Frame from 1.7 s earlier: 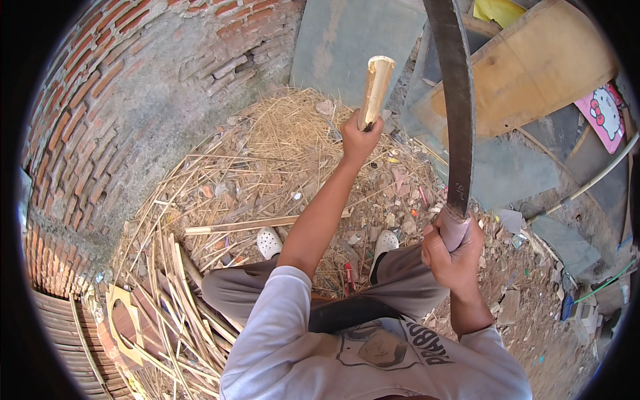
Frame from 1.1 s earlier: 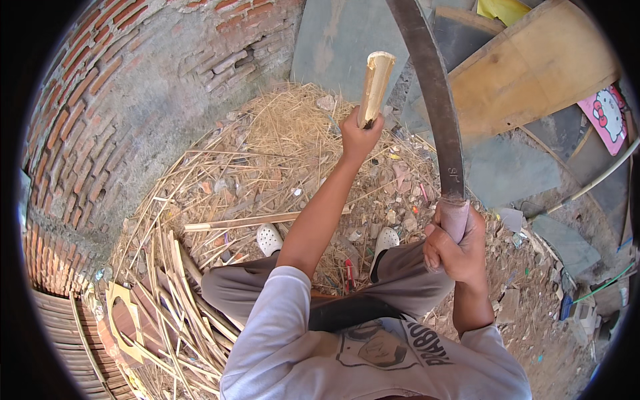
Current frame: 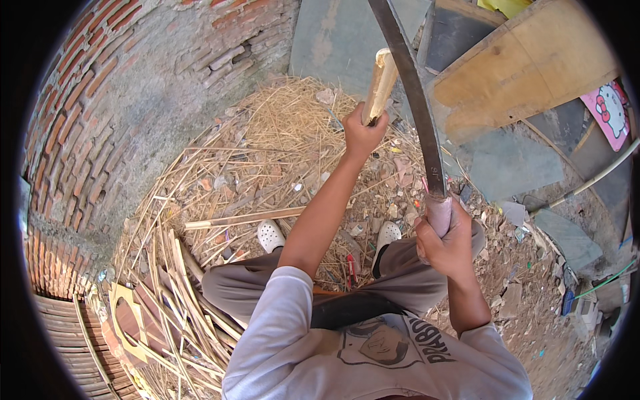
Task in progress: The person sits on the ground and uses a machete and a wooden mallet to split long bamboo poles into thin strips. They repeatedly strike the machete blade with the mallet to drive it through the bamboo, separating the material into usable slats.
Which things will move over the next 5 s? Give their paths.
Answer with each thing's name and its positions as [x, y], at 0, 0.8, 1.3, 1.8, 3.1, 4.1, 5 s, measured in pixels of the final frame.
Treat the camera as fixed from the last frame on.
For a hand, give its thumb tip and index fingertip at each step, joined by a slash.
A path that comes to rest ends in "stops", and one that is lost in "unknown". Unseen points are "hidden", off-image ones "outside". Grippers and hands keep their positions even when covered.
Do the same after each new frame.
machete with a pale purple handle: [421, 115] [424, 114] [410, 96] [410, 95] [399, 94] [344, 43] [368, 87]
thick pale bamboo piece: [379, 90] [381, 90] [379, 96] [379, 96] [372, 90] [376, 79] [380, 105]
long round wooden mallet stick: hidden hidden hidden hidden hidden [462, 247] [591, 114]
left hand: [383, 111]/[377, 111] [384, 112]/[377, 112] [384, 114]/[379, 109] [384, 114]/[378, 110] [379, 117]/[364, 103] [308, 128]/[301, 149] [348, 167]/[334, 186]
right hand: [418, 222]/[423, 212] [419, 215]/[423, 202] [415, 217]/[420, 206] [416, 216]/[421, 205] [404, 204]/[412, 204] [451, 253]/[458, 250] [545, 202]/[551, 198]

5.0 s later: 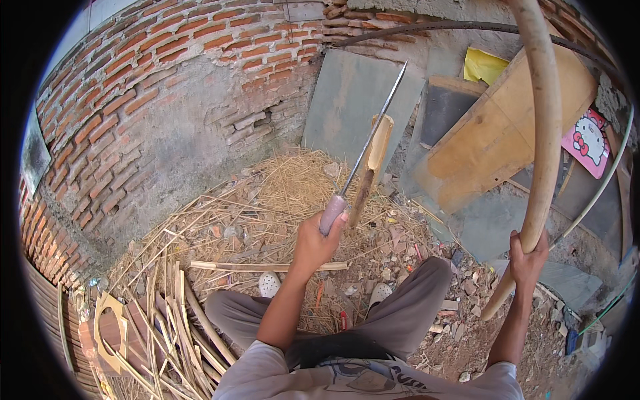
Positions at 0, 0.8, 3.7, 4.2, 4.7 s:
machete with a pale purple handle: [361, 158] [343, 153] [326, 170] [308, 172] [300, 171]
thick pale bamboo piece: [369, 172] [364, 164] [352, 169] [339, 162] [334, 173]
long round wooden mallet stick: [546, 150] [467, 164] hidden [421, 207] [479, 188]
left hand: [343, 217]/[332, 232] [326, 202]/[314, 219] [301, 205]/[285, 216] [288, 204]/[273, 214] [282, 201]/[265, 216]
right hand: [512, 237]/[519, 233] [494, 194]/[496, 172] unknown

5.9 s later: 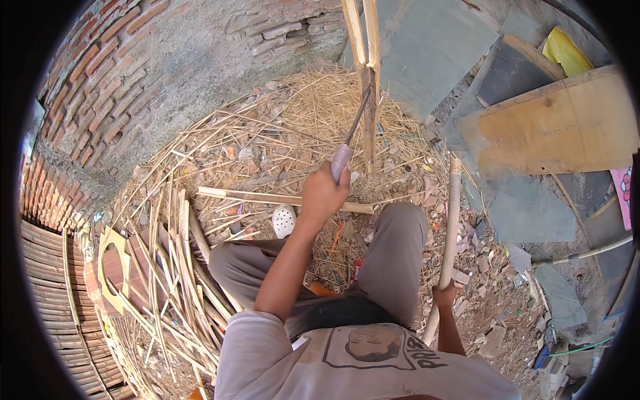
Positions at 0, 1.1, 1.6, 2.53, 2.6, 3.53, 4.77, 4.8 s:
machete with a pale purple handle: [353, 130] [386, 164] [368, 189] [365, 197] [365, 194] [378, 176] [352, 184] [357, 185]
thick pale bamboo piece: [368, 85] [364, 89] [397, 126] [386, 104] [391, 106] [404, 112] [369, 84] [367, 84]
left hand: [347, 171]/[333, 174] [384, 88]/[326, 53] [385, 63]/[371, 51] [400, 25]/[389, 18] [394, 20]/[384, 13] [442, 16]/[423, 16] outside outside
right hand: [434, 286]/[446, 278] [392, 203]/[395, 205] [345, 247]/[353, 244] [353, 225]/[357, 225] [351, 225]/[355, 224] [376, 209]/[380, 211] [342, 204]/[347, 208] [342, 204]/[347, 207]

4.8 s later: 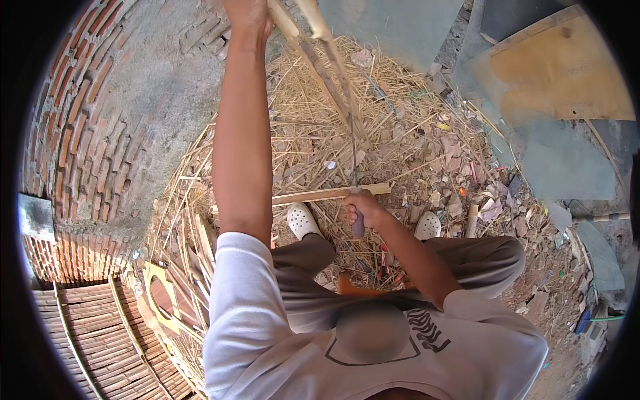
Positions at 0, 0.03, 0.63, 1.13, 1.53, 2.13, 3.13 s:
machete with a pale purple handle: [355, 175] [362, 173] [370, 182] [357, 227] [358, 207] [384, 228] [349, 187]
thick pale bamboo piece: [326, 65] [324, 65] [333, 83] [351, 126] [328, 101] [478, 134] [361, 88]
left hand: outside outside outside outside [351, 251]/[330, 233] [363, 259]/[347, 258] [322, 225]/[309, 226]
right hand: [348, 199]/[355, 203] [350, 198]/[356, 201] [361, 207]/[365, 211] [336, 249]/[337, 251] [339, 234]/[341, 239] [369, 250]/[365, 249] [443, 296]/[444, 298]

